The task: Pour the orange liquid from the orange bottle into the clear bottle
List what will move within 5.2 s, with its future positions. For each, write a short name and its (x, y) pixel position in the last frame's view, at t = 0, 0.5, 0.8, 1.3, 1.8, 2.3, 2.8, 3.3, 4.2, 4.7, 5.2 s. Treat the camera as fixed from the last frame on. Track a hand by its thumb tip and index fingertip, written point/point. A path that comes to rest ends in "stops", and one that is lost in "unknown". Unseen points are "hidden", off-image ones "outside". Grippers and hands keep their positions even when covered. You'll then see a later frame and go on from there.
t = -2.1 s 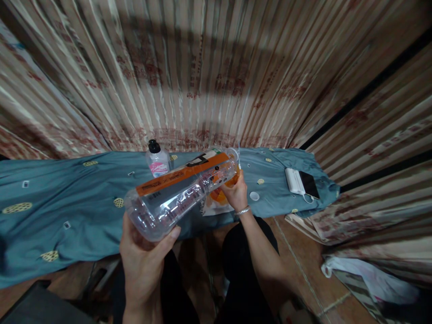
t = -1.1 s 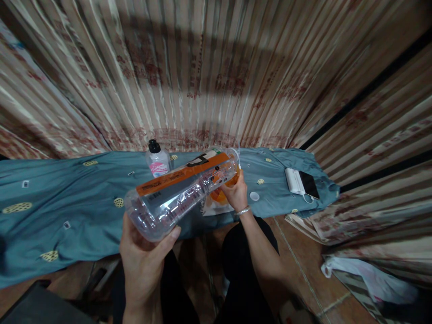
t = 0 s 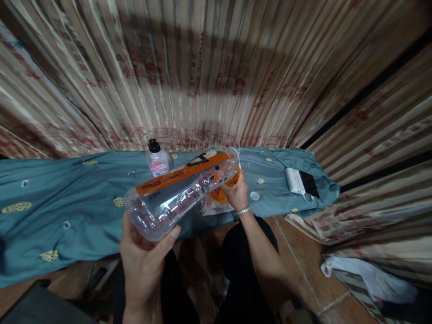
left hand: (179, 219)/(152, 200) (179, 220)/(151, 200) (178, 222)/(151, 202) (180, 220)/(149, 196) (178, 221)/(144, 196) stops

